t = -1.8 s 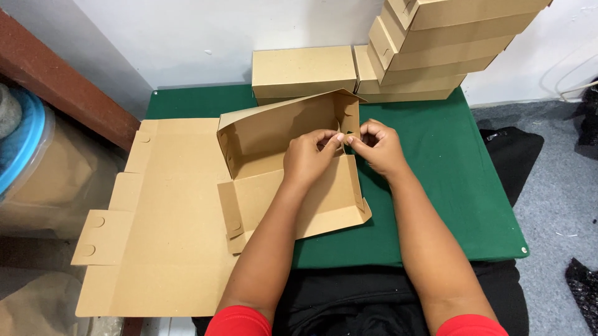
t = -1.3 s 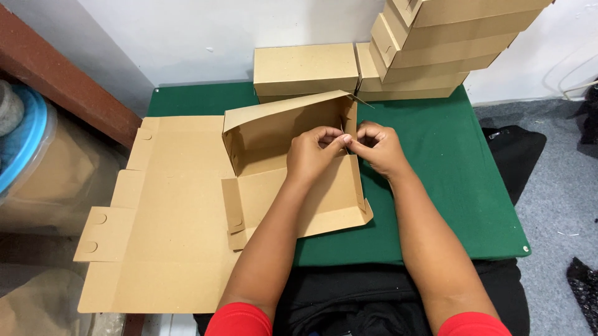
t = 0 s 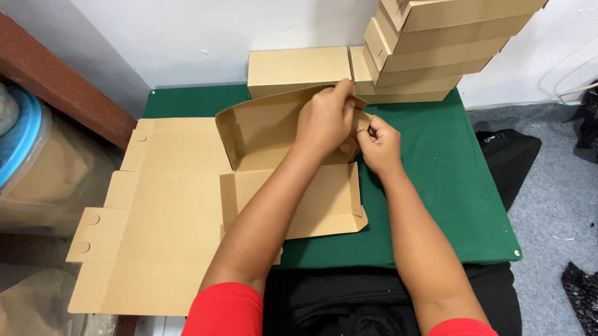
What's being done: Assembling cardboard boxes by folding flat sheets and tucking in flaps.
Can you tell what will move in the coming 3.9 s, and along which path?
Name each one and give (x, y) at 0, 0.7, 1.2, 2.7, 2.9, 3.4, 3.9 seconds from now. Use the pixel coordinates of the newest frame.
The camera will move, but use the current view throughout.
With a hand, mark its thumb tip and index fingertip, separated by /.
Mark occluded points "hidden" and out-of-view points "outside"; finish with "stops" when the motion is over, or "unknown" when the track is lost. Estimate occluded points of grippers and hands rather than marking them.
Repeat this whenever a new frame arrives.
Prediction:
left hand: (354, 105)/(351, 99) (330, 96)/(329, 73) (313, 95)/(328, 68) (336, 129)/(330, 122) (334, 127)/(332, 124) (337, 136)/(333, 135) (347, 138)/(345, 132)
right hand: (359, 129)/(363, 140) (357, 129)/(357, 134) (360, 126)/(358, 128) (354, 129)/(358, 133) (346, 133)/(352, 136) (357, 129)/(360, 131) (355, 129)/(360, 132)

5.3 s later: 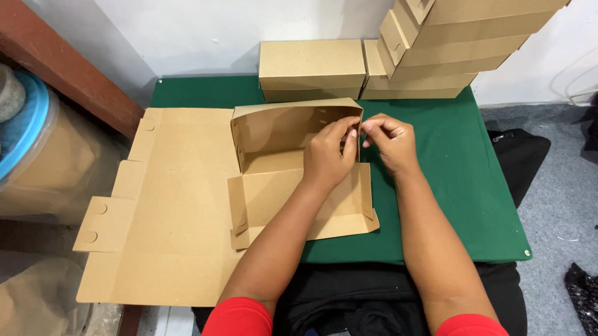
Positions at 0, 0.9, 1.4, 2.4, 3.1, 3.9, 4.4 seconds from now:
brown cardboard box with hinged lid: (300, 169) (266, 148) (301, 66) (331, 113) (329, 116) (319, 118) (320, 121)
left hand: (351, 133)/(358, 122) (354, 106)/(326, 99) (296, 135)/(301, 121) (290, 174)/(296, 175) (384, 83)/(372, 87) (377, 70)/(380, 64) (379, 113)/(379, 109)
right hand: (364, 122)/(363, 128) (353, 148)/(359, 144) (375, 120)/(370, 100) (413, 101)/(393, 96) (384, 121)/(403, 87) (395, 121)/(400, 97) (394, 106)/(396, 105)

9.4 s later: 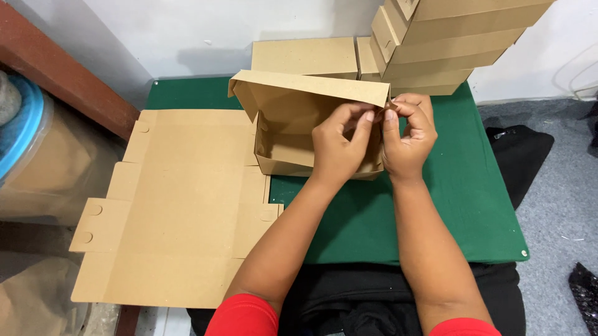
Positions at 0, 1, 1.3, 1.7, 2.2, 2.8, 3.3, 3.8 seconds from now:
brown cardboard box with hinged lid: (315, 125) (322, 131) (321, 129) (318, 124) (317, 120) (312, 108) (267, 66) (309, 87)
left hand: (371, 115)/(371, 110) (393, 104)/(393, 100) (385, 103)/(386, 100) (379, 104)/(379, 101) (381, 113)/(388, 109) (342, 76)/(332, 77) (338, 125)/(339, 111) (369, 145)/(350, 123)
right hand: (388, 109)/(384, 109) (406, 97)/(409, 106) (404, 102)/(406, 112) (400, 99)/(404, 86) (394, 104)/(402, 92) (391, 112)/(394, 98) (390, 116)/(385, 85) (373, 116)/(425, 69)

